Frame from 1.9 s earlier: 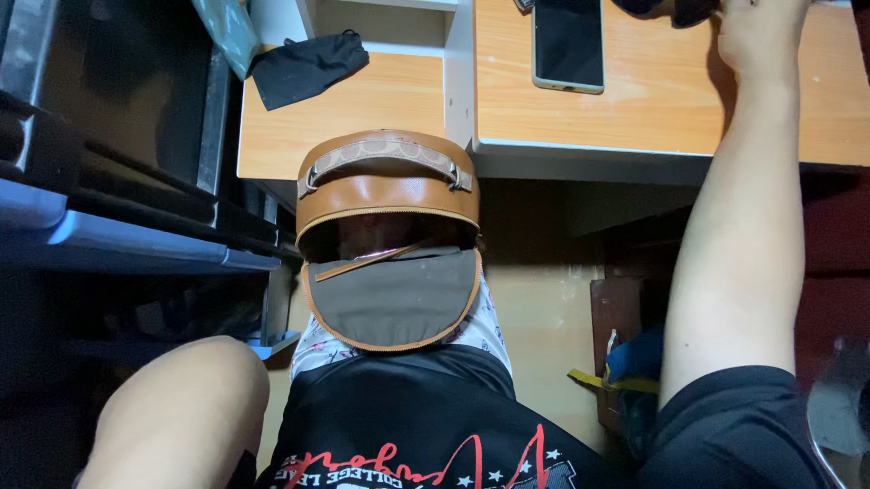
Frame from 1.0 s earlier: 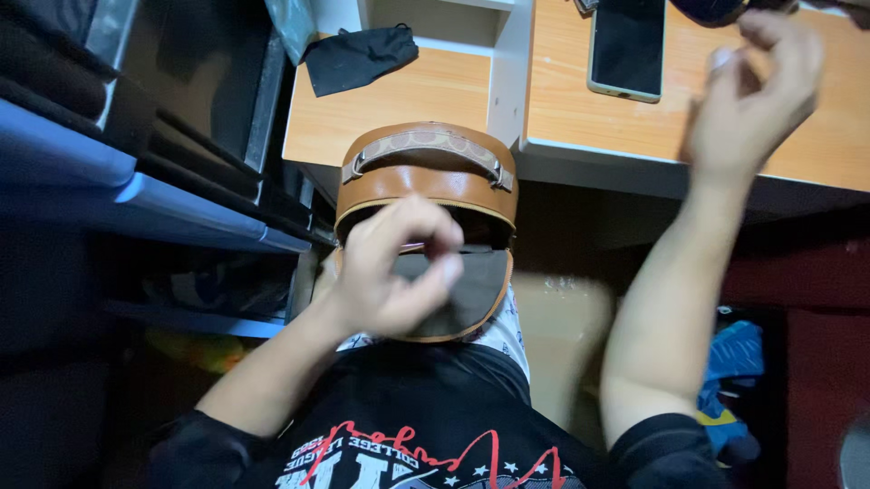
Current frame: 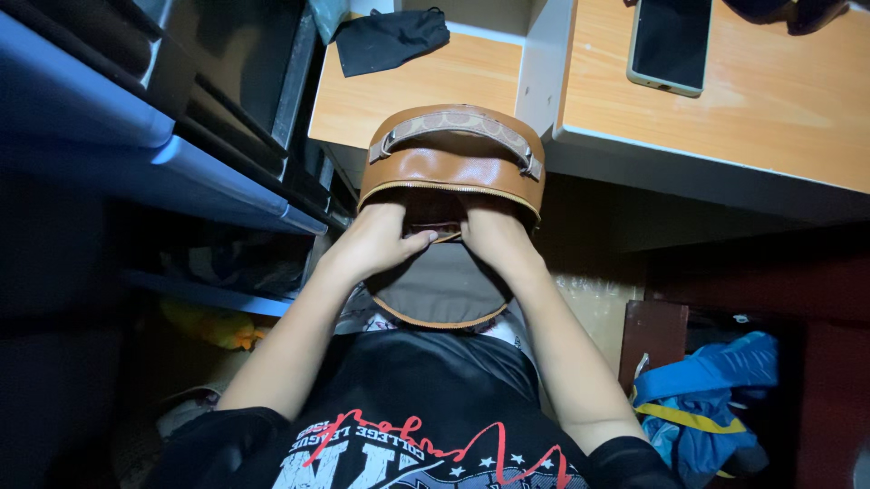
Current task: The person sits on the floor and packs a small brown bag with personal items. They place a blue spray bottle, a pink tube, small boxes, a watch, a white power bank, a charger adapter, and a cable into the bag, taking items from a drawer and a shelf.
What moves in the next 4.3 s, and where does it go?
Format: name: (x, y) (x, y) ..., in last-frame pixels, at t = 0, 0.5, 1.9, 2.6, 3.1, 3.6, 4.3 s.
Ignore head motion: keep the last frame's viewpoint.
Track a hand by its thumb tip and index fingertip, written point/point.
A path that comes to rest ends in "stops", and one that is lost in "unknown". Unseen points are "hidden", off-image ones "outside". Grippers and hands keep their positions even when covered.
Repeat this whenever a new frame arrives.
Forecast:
left hand: (431, 237)/(412, 214) (441, 213)/(431, 200) (422, 212)/(422, 211) (438, 217)/(432, 209) (446, 228)/(427, 218) (437, 245)/(433, 215) (436, 256)/(438, 222)
right hand: (465, 216)/(458, 194) (458, 215)/(457, 192) (465, 215)/(466, 183) (465, 212)/(463, 189) (454, 228)/(461, 202) (451, 245)/(457, 221) (453, 258)/(451, 221)

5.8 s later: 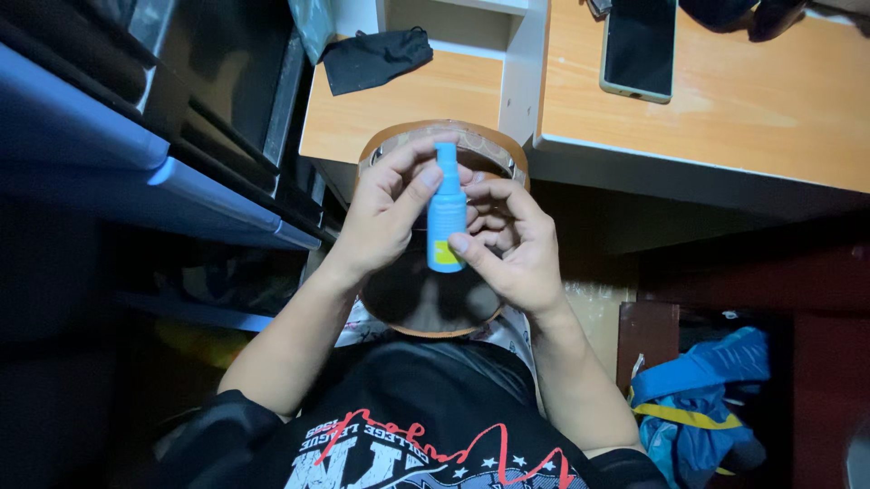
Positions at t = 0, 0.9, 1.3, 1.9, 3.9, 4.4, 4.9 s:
blue spray bottle: (446, 215) (456, 231) (467, 225) (486, 213) hidden hidden hidden
left hand: (437, 172)/(455, 139) (428, 169)/(441, 164) (436, 199)/(455, 184) (467, 253)/(477, 198) (470, 33)/outside (464, 44)/outside (460, 98)/(455, 46)
right hand: (452, 240)/(466, 193) (452, 261)/(451, 242) (458, 244)/(451, 227) (537, 173)/(527, 162) unknown

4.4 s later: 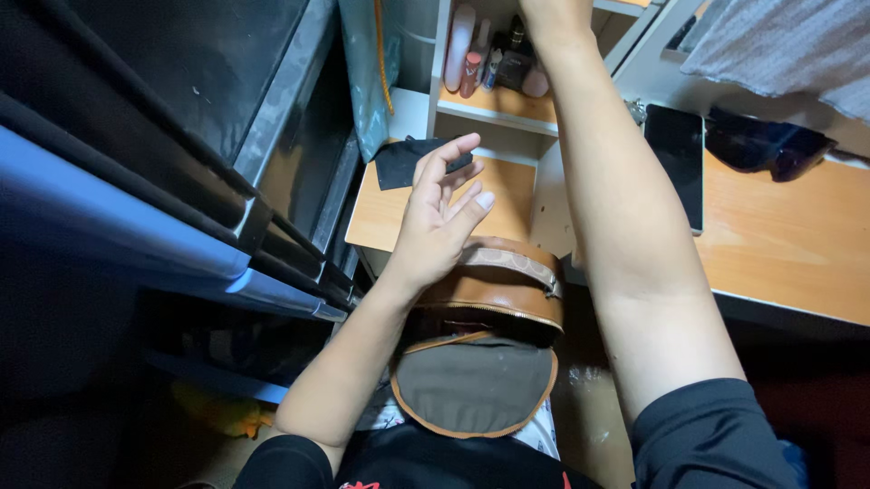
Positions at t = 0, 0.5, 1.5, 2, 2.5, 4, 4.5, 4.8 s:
small brown leather bag: (478, 334) (478, 334) (478, 334) (458, 344) (458, 348) (463, 347) (463, 344) (465, 333)
pink tube: hidden hidden hidden (447, 349) (450, 346) (458, 339) (462, 332) (467, 323)
left hand: (489, 200)/(473, 142) (484, 250)/(482, 204) (454, 371)/(453, 343) (453, 398)/(454, 364) (453, 400)/(454, 367) (445, 358)/(433, 313) (444, 390)/(428, 349) (443, 398)/(438, 365)

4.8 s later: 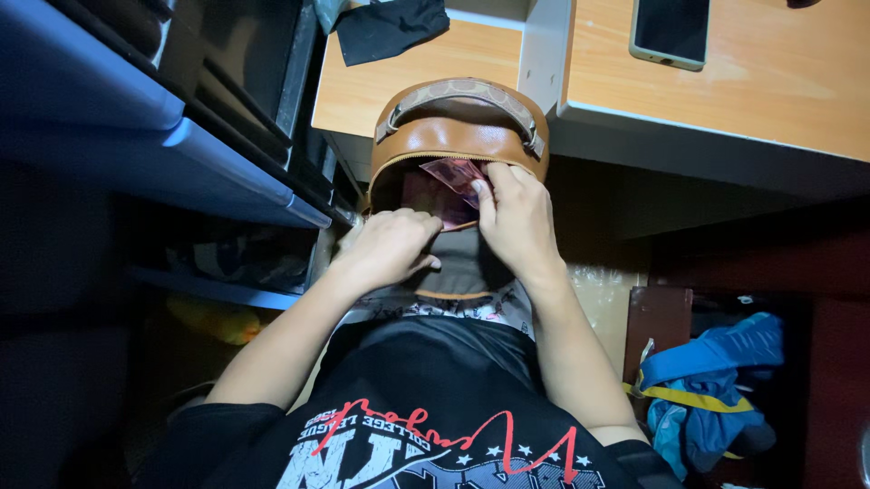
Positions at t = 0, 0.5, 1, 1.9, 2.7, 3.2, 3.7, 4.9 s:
small brown leather bag: (457, 187) (449, 190) (440, 182) (432, 160) (431, 162) (434, 168) (437, 172) (439, 176)
pink tube: (458, 179) (453, 176) (447, 134) (461, 102) (463, 86) (456, 93) (461, 93) (466, 103)
left hand: (437, 266)/(431, 233) (432, 278)/(429, 247) (431, 247)/(433, 195) (402, 130)/(404, 83) (452, 253)/(430, 193) (468, 247)/(437, 211) (456, 219)/(432, 174) (447, 167)/(450, 129)
right hand: (476, 182)/(487, 175) (466, 168)/(472, 160) (460, 124)/(466, 117) (474, 89)/(470, 89) (476, 78)/(474, 76) (465, 85)/(467, 89) (474, 85)/(471, 86) (481, 99)/(477, 100)

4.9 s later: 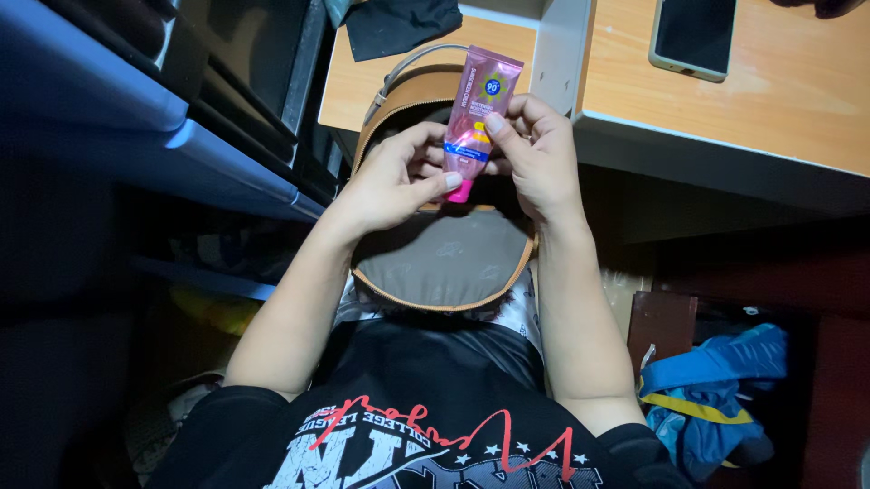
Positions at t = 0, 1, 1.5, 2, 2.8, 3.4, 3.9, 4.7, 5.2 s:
small brown leather bag: (443, 196) (443, 196) (443, 196) (443, 196) (460, 168) (458, 167) (440, 187) (426, 184) (431, 181)
pink tube: (478, 120) (473, 103) outside outside outside outside outside hidden hidden
left hand: (457, 181)/(460, 142) (451, 165)/(456, 129) (467, 93)/(466, 56) (481, 73)/(477, 39) (485, 103)/(486, 69) (484, 113)/(482, 79) (450, 172)/(443, 155) (439, 225)/(432, 191) (397, 155)/(409, 134)
right hand: (492, 114)/(488, 115) (490, 116)/(487, 105) (524, 11)/outside outside outside outside (512, 5)/(529, 19) (432, 208)/(423, 194) (427, 211)/(401, 193)

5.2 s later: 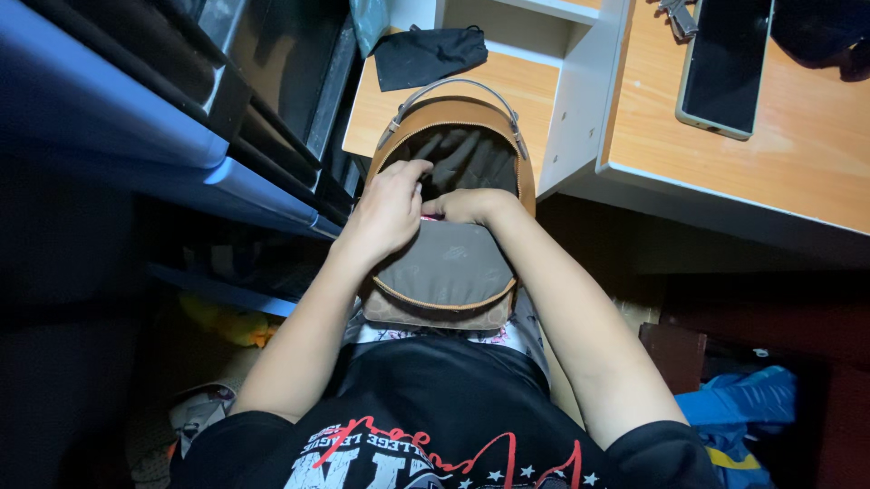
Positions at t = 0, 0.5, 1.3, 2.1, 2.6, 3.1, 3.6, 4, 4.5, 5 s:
lavender mini handheld fan: hidden hidden (442, 197) (455, 186) (463, 173) (466, 180) stops
left hand: (414, 186)/(427, 165) (416, 193)/(429, 179) (411, 202)/(422, 162) (447, 222)/(439, 173) (430, 191)/(459, 182) (431, 194)/(463, 194) (441, 199)/(467, 188) (453, 210)/(468, 191) (465, 228)/(457, 181) (467, 238)/(458, 176)
right hand: (437, 236)/(412, 216) (435, 225)/(426, 223) (448, 211)/(450, 176) (491, 167)/(479, 152) (503, 176)/(492, 152) (490, 184)/(494, 158) (485, 184)/(491, 152) (490, 181)/(487, 150) (482, 190)/(481, 153) (492, 186)/(484, 149)

